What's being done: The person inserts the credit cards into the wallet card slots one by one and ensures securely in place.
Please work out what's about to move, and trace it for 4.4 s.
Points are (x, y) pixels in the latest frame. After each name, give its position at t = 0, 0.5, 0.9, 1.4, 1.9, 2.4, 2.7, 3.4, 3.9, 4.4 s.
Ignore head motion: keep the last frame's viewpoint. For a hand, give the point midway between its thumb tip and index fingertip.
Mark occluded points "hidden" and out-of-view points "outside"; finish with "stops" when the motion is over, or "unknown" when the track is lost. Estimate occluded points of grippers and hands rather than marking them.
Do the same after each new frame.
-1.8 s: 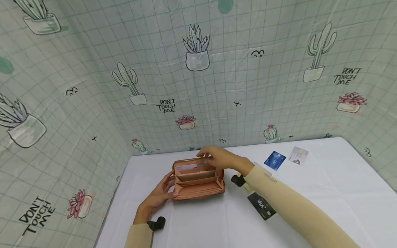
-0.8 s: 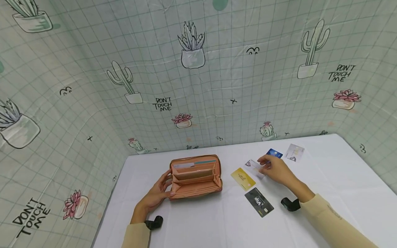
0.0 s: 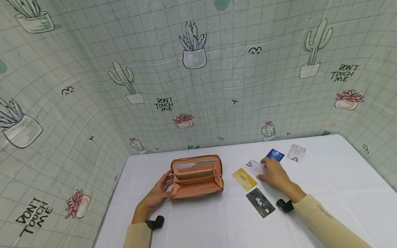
silver-white credit card: (257, 168) (257, 167) (251, 156) (227, 150) (209, 152) (207, 156) (206, 156) (206, 160) stops
right hand: (260, 169) (260, 166) (256, 156) (234, 147) (215, 149) (212, 152) (212, 152) (208, 155) stops

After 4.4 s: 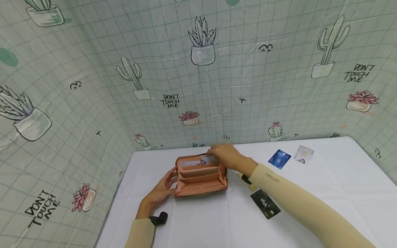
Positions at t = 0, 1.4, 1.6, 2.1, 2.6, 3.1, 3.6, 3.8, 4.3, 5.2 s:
left hand: (182, 176) (183, 176) (182, 176) (182, 176) (182, 176) (182, 177) (183, 179) (181, 175) (180, 166) (184, 177)
right hand: (212, 156) (214, 164) (214, 164) (220, 157) (232, 168) (231, 179) (231, 180) (232, 180) (233, 179) (229, 168)

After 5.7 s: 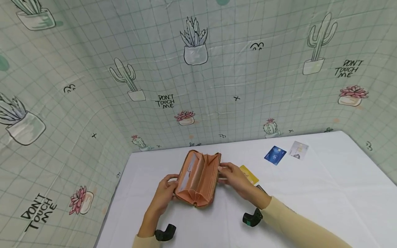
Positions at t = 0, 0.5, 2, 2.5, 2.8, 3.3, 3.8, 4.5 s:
left hand: (181, 178) (188, 179) (178, 181) (173, 176) (174, 180) (175, 175) stops
right hand: (220, 166) (220, 169) (222, 163) (222, 161) (220, 158) (218, 157) (218, 157) (221, 156)

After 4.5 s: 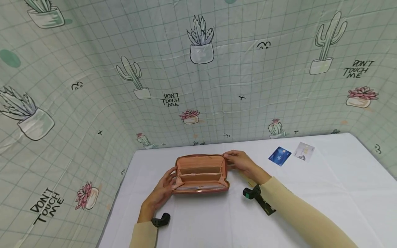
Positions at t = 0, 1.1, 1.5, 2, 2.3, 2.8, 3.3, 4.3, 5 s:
black VIP card: (265, 205) (265, 205) (266, 201) (263, 201) (261, 201) (258, 203) (246, 181) (200, 154) (190, 154)
right hand: (225, 156) (264, 186) (264, 194) (263, 195) (262, 196) (260, 195) (250, 173) (206, 149) (195, 149)

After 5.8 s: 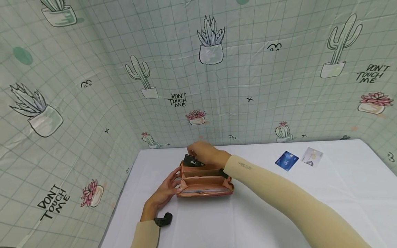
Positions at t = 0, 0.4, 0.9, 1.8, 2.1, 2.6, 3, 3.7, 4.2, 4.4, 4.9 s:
right hand: (194, 156) (194, 158) (193, 160) (196, 167) (198, 167) (227, 154) (252, 164) (260, 180) (257, 182) (257, 184) (259, 178)

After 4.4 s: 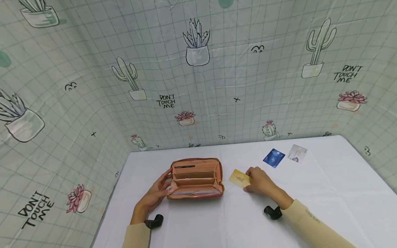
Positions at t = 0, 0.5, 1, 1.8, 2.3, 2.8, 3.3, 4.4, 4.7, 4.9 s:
gold VIP card: (241, 180) (242, 179) (235, 162) (211, 153) (208, 157) (206, 161) (205, 163) (203, 166) stops
right hand: (246, 181) (247, 176) (241, 161) (218, 150) (212, 153) (210, 157) (208, 162) stops

